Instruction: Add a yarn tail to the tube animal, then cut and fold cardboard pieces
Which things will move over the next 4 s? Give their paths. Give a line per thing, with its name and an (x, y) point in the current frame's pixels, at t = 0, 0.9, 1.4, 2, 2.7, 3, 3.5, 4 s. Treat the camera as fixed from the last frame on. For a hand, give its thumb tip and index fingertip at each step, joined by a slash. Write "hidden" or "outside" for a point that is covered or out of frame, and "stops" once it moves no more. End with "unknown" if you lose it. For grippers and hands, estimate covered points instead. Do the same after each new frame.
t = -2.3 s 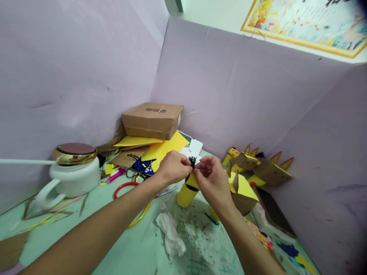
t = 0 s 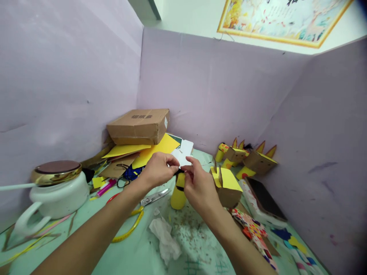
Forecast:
left hand: (177, 168)/(180, 168) (163, 166)/(168, 161) (160, 169)/(166, 171) (169, 170)/(179, 168) (162, 167)/(169, 162) (176, 175)/(180, 172) (160, 169)/(170, 157) (171, 174)/(179, 174)

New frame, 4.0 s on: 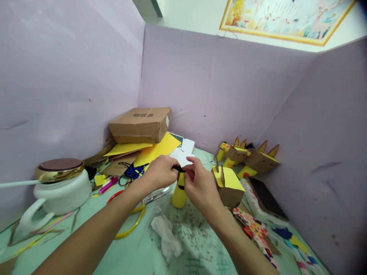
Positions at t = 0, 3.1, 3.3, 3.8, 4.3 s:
short piece of black yarn: hidden (201, 212) (207, 221) (209, 229) (204, 231)
left hand: (173, 172)/(181, 173) (184, 216)/(183, 222) (195, 224)/(195, 229) (211, 224)/(205, 220) (212, 226)/(202, 225)
right hand: (188, 175)/(185, 159) (205, 218)/(202, 222) (205, 215)/(204, 226) (211, 221)/(213, 234) (209, 221)/(203, 214)

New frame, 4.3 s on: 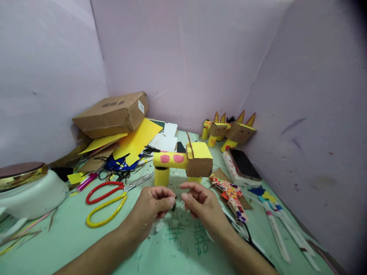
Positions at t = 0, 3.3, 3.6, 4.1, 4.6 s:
short piece of black yarn: (174, 205) (139, 136) (138, 135) stops
colorful patterned glue gun: (231, 196) hidden (153, 144) (156, 144) (153, 141)
left hand: (180, 199)/(175, 200) (130, 140)/(137, 142) (132, 139)/(137, 141) (130, 137)/(136, 139) (131, 136)/(135, 137)

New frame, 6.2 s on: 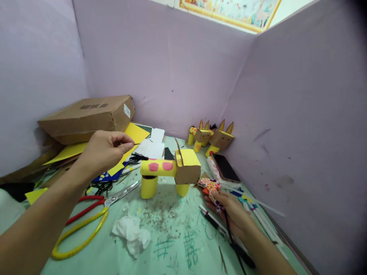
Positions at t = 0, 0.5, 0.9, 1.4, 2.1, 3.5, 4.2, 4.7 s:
short piece of black yarn: (136, 144) (142, 155) (143, 156) (144, 158) (144, 157) hidden hidden hidden
left hand: (131, 145)/(131, 147) (136, 149)/(139, 155) (134, 153)/(138, 158) (134, 156)/(139, 160) (137, 156)/(142, 161) (126, 159)/(132, 141) (114, 173)/(106, 181) (74, 232)/(100, 203)

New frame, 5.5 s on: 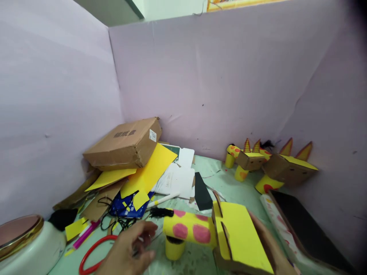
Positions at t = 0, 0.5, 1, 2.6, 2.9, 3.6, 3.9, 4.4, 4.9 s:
yellow tube animal with cardboard head: (213, 233) hidden hidden (223, 160) (238, 161) (266, 156) (261, 155) (253, 155) (238, 158)
left hand: (153, 252)/(158, 235) (166, 260)/(172, 221) (160, 253)/(159, 225) unknown

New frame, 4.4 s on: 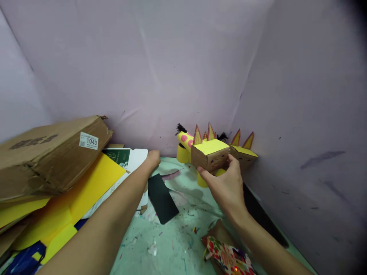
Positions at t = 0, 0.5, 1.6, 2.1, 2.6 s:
yellow tube animal with cardboard head: (204, 153) (193, 156) (192, 158) (194, 159) (195, 163)
right hand: (201, 166)/(224, 153) (189, 168)/(208, 158) (185, 168)/(206, 159) (188, 173)/(214, 160) (249, 220)/(262, 189)

